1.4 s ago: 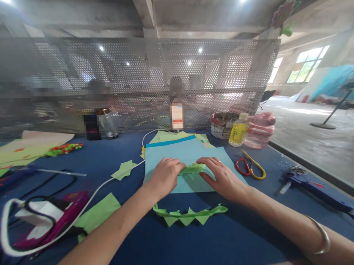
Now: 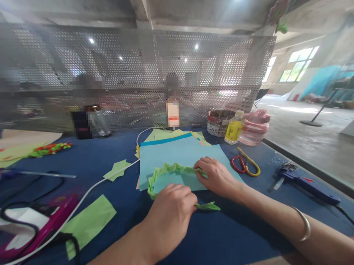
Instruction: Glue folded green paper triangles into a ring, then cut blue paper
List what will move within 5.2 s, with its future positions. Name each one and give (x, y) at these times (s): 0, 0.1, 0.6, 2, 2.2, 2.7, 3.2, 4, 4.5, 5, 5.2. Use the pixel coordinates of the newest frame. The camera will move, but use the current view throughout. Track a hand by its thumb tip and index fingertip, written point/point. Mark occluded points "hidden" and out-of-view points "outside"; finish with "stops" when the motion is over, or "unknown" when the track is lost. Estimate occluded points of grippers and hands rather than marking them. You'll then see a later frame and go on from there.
green folded paper triangle ring: (177, 179) (177, 171) (177, 168) (178, 166) (170, 157) (162, 151) (160, 151) (160, 156) (165, 159) (170, 169) (171, 169)
left hand: (191, 202)/(191, 211) (183, 195)/(187, 205) (172, 184)/(176, 191) (181, 186)/(182, 192) (175, 187)/(176, 194) (172, 194)/(173, 198) (170, 190)/(172, 196) (167, 195)/(179, 191) (167, 190)/(170, 199) stops
right hand: (200, 171)/(196, 170) (202, 168)/(198, 167) (204, 171)/(198, 174) (196, 177)/(194, 174) (193, 140)/(189, 140) (178, 120)/(172, 116) (180, 122)/(174, 118) (188, 136)/(185, 132) (194, 149)/(189, 145) (188, 172)/(182, 164) (197, 181)/(178, 174)

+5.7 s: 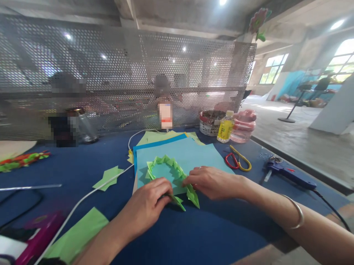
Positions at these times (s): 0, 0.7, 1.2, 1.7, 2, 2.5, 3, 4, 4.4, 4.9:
green folded paper triangle ring: (171, 173) (174, 174) (172, 173) (172, 175) (172, 177) (173, 176) (173, 175) (177, 174) (179, 174) (180, 165)
left hand: (170, 194)/(171, 201) (172, 192)/(170, 198) (169, 189)/(169, 193) (179, 196)/(172, 201) (175, 193)/(178, 183) (171, 191)/(175, 191) (175, 190)/(176, 189) (172, 193)/(173, 192) (168, 201)/(178, 209) (175, 201)/(179, 211)
right hand: (197, 185)/(185, 188) (192, 189)/(195, 187) (191, 191)/(194, 188) (188, 182)/(193, 181) (182, 189)/(188, 188) (192, 190)/(185, 182) (191, 184)/(191, 187) (204, 180)/(194, 182) (208, 181)/(189, 179) (254, 165)/(242, 161)

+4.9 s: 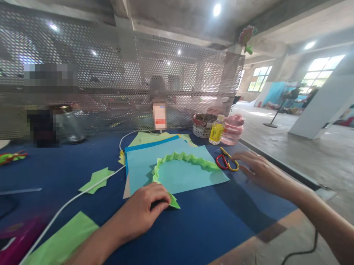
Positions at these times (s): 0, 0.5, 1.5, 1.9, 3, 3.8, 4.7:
green folded paper triangle ring: (173, 166) (174, 164) (163, 157) (162, 156) hidden (162, 160) (160, 159)
blue hot glue gun: (270, 171) (271, 172) (211, 203) (205, 204) (214, 208) (266, 167) (264, 171)
right hand: (240, 165)/(231, 161) (269, 175)/(268, 170) (214, 219)/(206, 199) (207, 218)/(204, 213) (216, 220)/(214, 221) (262, 168)/(266, 169) (185, 145)/(184, 141)

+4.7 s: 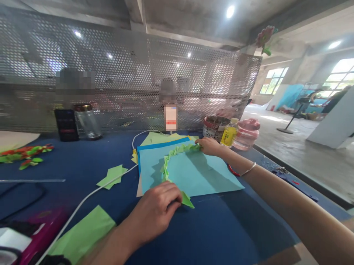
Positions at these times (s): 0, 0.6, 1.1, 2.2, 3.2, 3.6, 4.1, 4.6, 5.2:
green folded paper triangle ring: (173, 160) (174, 173) (176, 175) (175, 176) (174, 177) (175, 176) (177, 176) stops
left hand: (179, 200)/(180, 209) (174, 193)/(174, 201) (173, 194)/(174, 202) (175, 194)/(175, 199) (173, 196)/(175, 202) (171, 195)/(173, 202) (176, 197)/(184, 187) (181, 198)/(182, 202) (177, 197)/(179, 205)
right hand: (196, 148)/(195, 144) (198, 181)/(191, 184) (205, 194)/(191, 193) (188, 191)/(191, 196) (186, 194)/(190, 198) (186, 199)/(187, 190) (185, 198)/(187, 197) (184, 201)/(186, 201) (184, 202)/(184, 203)

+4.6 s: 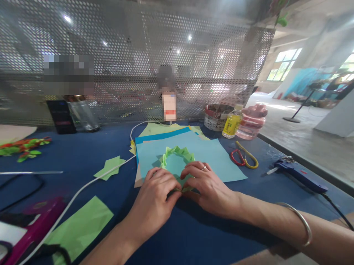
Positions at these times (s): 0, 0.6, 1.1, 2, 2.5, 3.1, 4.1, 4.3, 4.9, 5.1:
green folded paper triangle ring: (178, 166) (178, 167) (177, 167) (177, 171) (177, 171) (175, 169) (175, 172) (175, 172) (179, 169) (175, 159)
left hand: (180, 189)/(180, 193) (175, 188)/(177, 196) (176, 191)/(178, 195) (158, 159)/(154, 155) (168, 161)/(162, 151) (162, 160)/(161, 155) (160, 151)/(157, 158) (165, 168)/(166, 162) (167, 183)/(166, 187) (161, 170)/(159, 173)
right hand: (183, 192)/(185, 192) (182, 193)/(183, 194) (184, 189)/(186, 193) (196, 157)/(194, 155) (183, 160)/(189, 150) (194, 161)/(187, 155) (199, 150)/(194, 149) (198, 151)/(194, 151) (202, 151)/(194, 150) (200, 149)/(192, 145)

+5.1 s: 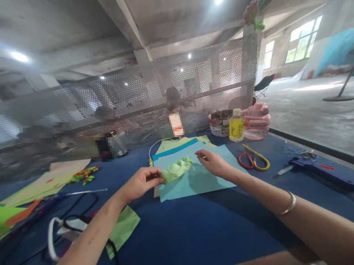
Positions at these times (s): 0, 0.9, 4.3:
green folded paper triangle ring: (176, 170) (163, 152) (134, 183)
light blue paper sheet: (196, 173) (196, 173) (198, 120)
left hand: (165, 180)/(165, 183) (163, 161)/(163, 165) (138, 125)/(160, 142)
right hand: (200, 158)/(194, 156) (208, 157)/(205, 153) (246, 121)/(244, 119)

